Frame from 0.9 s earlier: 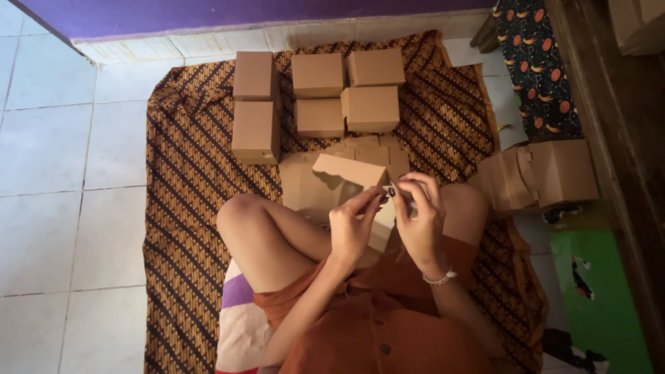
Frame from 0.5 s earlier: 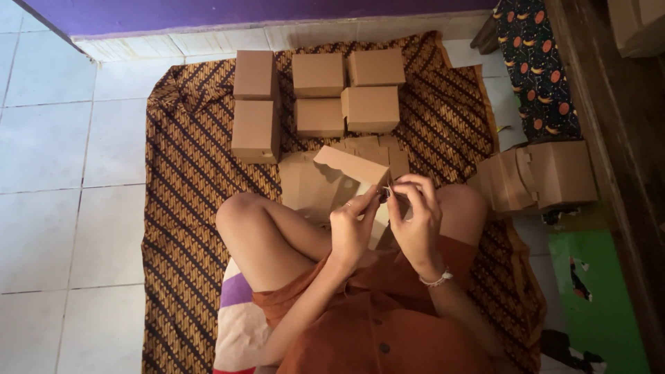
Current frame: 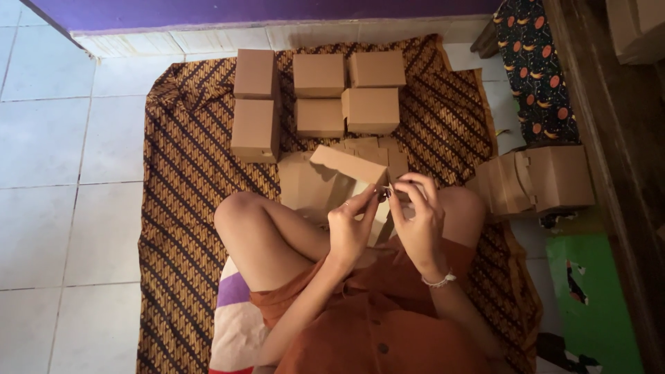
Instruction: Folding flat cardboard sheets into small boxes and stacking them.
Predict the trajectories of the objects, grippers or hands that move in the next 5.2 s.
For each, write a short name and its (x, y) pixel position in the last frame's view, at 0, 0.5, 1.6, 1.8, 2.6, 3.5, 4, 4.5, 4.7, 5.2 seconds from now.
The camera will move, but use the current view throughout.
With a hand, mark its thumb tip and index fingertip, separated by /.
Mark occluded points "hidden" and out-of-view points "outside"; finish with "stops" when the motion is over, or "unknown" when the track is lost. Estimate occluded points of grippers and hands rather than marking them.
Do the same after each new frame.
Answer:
brown cardboard box with hinged lid: (356, 193) (356, 193) (354, 192) (351, 193) (354, 190) (358, 190) (388, 158) (374, 160) (374, 162) (362, 167)
left hand: (377, 199)/(374, 183) (377, 200)/(376, 184) (382, 206)/(381, 187) (383, 208)/(380, 186) (374, 203)/(367, 178) (388, 212)/(388, 187) (306, 186)/(289, 166) (316, 199)/(319, 188) (311, 199)/(332, 186) (326, 195)/(339, 186)
right hand: (391, 193)/(394, 188) (390, 194)/(392, 192) (392, 194)/(393, 193) (390, 193)/(390, 191) (375, 211)/(379, 192) (390, 213)/(389, 173) (430, 175)/(462, 144) (433, 176)/(459, 150) (422, 181)/(455, 154) (400, 203)/(414, 176)

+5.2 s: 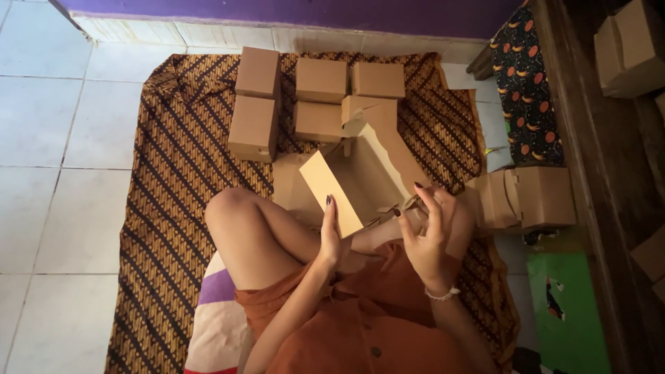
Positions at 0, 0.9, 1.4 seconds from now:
brown cardboard box with hinged lid: (364, 175) (363, 181) (348, 184)
left hand: (325, 200)/(338, 192) (335, 204)/(333, 193) (334, 189)/(336, 180)
right hand: (400, 213)/(417, 187) (403, 208)/(423, 187) (386, 221)/(378, 207)

